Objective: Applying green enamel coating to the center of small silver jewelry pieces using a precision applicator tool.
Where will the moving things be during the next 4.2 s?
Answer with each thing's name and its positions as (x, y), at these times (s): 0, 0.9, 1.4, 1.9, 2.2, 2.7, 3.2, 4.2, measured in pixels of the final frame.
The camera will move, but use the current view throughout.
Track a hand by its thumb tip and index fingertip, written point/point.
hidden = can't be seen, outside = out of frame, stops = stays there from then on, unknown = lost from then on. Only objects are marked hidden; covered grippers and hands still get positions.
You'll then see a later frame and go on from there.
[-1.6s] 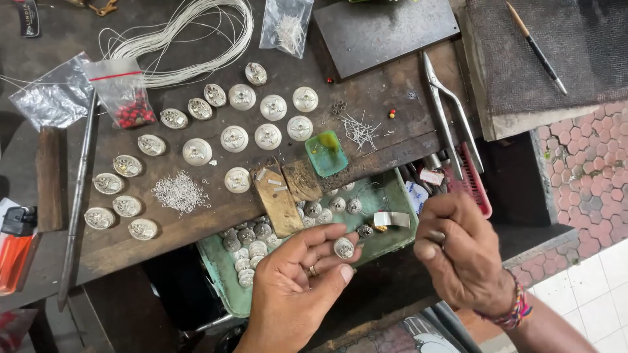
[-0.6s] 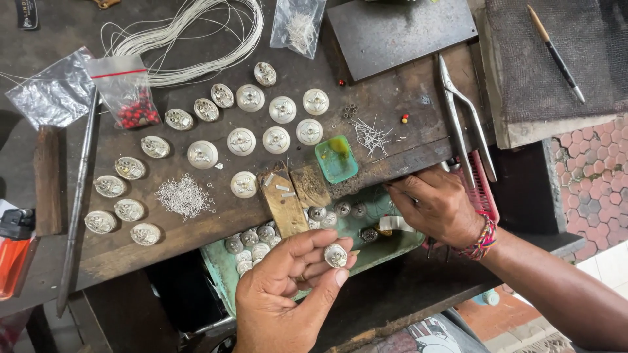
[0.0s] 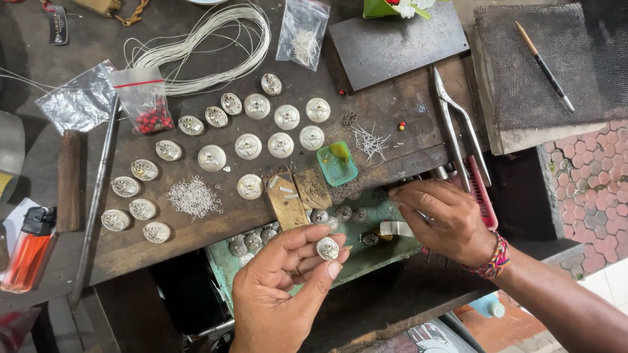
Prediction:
oval silver filigree jewelry piece: (328, 249) (329, 248) (321, 247) (275, 243) (256, 239) (272, 228) (269, 228) (278, 234)
long metal tweezers: hidden hidden hidden (417, 215) (367, 203) (363, 209) (400, 224) (390, 277)
left hand: (338, 263)/(326, 231) (339, 262)/(328, 233) (332, 261)/(321, 230) (292, 265)/(277, 223) (271, 259)/(260, 214) (286, 245)/(273, 208) (285, 245)/(270, 213) (290, 252)/(282, 217)
right hand: (398, 199)/(395, 197) (394, 186)/(405, 189) (396, 198)/(397, 197) (397, 225)/(404, 213) (364, 215)/(362, 229) (349, 219)/(351, 215) (392, 226)/(397, 213) (352, 269)/(343, 258)

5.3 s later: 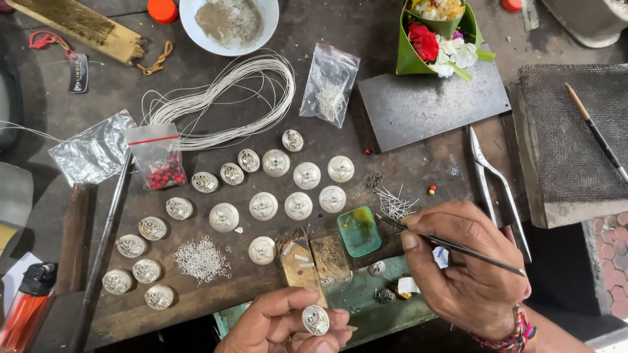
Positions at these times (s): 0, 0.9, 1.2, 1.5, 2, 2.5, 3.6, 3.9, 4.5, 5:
oval silver filigree jewelry piece: (315, 320) (317, 319) (318, 318) (324, 319) (330, 320) (331, 320) (320, 343) (321, 338) stops
long metal tweezers: (453, 246) (456, 241) (466, 248) (445, 265) (412, 261) (422, 259) outside outside outside outside
left hand: (328, 351)/(315, 301) (321, 349)/(314, 300) (329, 349)/(317, 297) (334, 348)/(325, 297) (337, 351)/(330, 299) (338, 352)/(330, 299) outside/(321, 324) (329, 352)/(320, 319) stops
right hand: (409, 229)/(415, 224) (410, 226)/(418, 220) (416, 229)/(427, 228) (394, 241)/(414, 242) (381, 238)/(424, 245) (379, 238)/(387, 233) outside outside outside outside

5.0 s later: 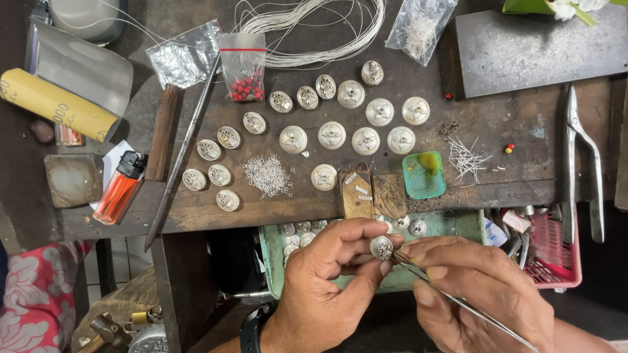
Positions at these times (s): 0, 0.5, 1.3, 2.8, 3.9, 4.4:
long metal tweezers: (463, 304) (492, 278) (490, 276) (495, 280) outside (555, 159)
right hand: (423, 289)/(437, 269) (431, 268)/(442, 257) (428, 265)/(446, 255) (431, 268)/(445, 256) (580, 190)/outside (520, 145)/(528, 143)

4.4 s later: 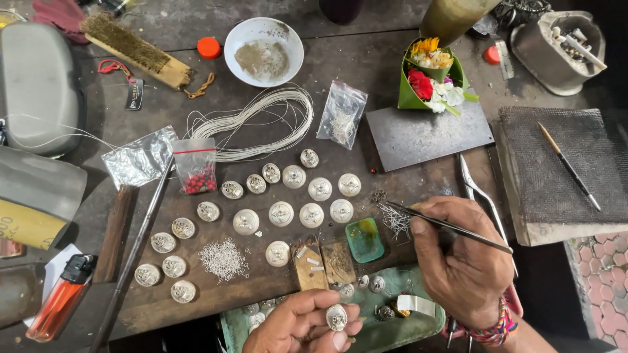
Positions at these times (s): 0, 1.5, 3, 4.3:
long metal tweezers: (446, 226) (432, 252) (430, 351) (424, 349)
right hand: (421, 217)/(426, 214) (404, 241)/(407, 239) (394, 339)/(400, 336) (389, 340)/(389, 331)

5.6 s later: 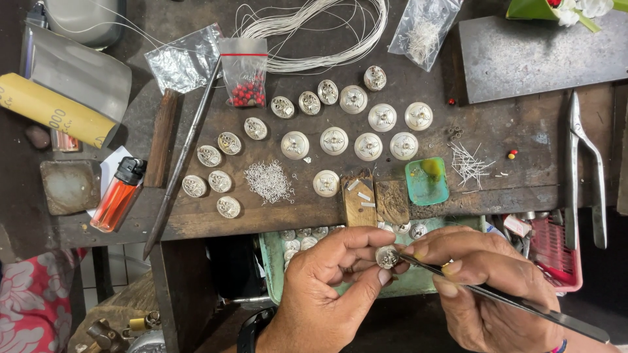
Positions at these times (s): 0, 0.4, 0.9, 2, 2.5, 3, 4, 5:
oval silver filigree jewelry piece: (387, 257) (387, 256) (387, 257) (392, 259) (397, 274) (403, 285) (401, 274) (395, 260)
long metal tweezers: (500, 296) (504, 297) (504, 298) (574, 283) (615, 317) (607, 311) (561, 281) (499, 296)
left hand: (389, 270)/(392, 238) (389, 270)/(392, 238) (390, 270)/(392, 239) (395, 278)/(397, 243) (400, 294)/(402, 255) (406, 306)/(408, 263) (408, 294)/(407, 254) (399, 277)/(398, 242)
right hand: (449, 281)/(456, 273) (453, 282)/(458, 272) (451, 284)/(457, 273) (543, 286)/(530, 268) (559, 309)/(543, 280) (576, 324)/(532, 291) (573, 290)/(521, 270) (447, 287)/(448, 258)

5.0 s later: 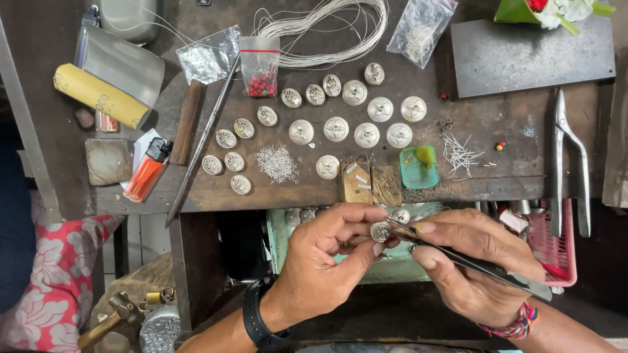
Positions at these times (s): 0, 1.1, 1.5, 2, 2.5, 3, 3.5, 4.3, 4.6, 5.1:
oval silver filigree jewelry piece: (381, 231) (380, 233) (337, 218) (286, 189) (324, 214) (388, 243) (391, 242) (412, 85) (396, 71) (394, 71)
long metal tweezers: (467, 260) (466, 260) (511, 263) (469, 252) (525, 276) (468, 276) (450, 267) (462, 68) (424, 44) (420, 44)
left hand: (384, 246)/(384, 215) (383, 246)/(384, 216) (346, 235)/(337, 199) (298, 205)/(278, 175) (334, 232)/(321, 196) (384, 260)/(387, 226) (382, 263)/(390, 226) (384, 276)/(411, 258) (388, 276)/(410, 252) (394, 270)/(411, 258)
right hand: (423, 253)/(426, 229) (421, 257)/(426, 226) (464, 245)/(471, 230) (454, 252)/(449, 228) (506, 278)/(473, 256) (401, 267)/(443, 270) (395, 259)/(433, 262) (417, 100)/(440, 97) (403, 79)/(422, 78) (400, 80)/(423, 81)

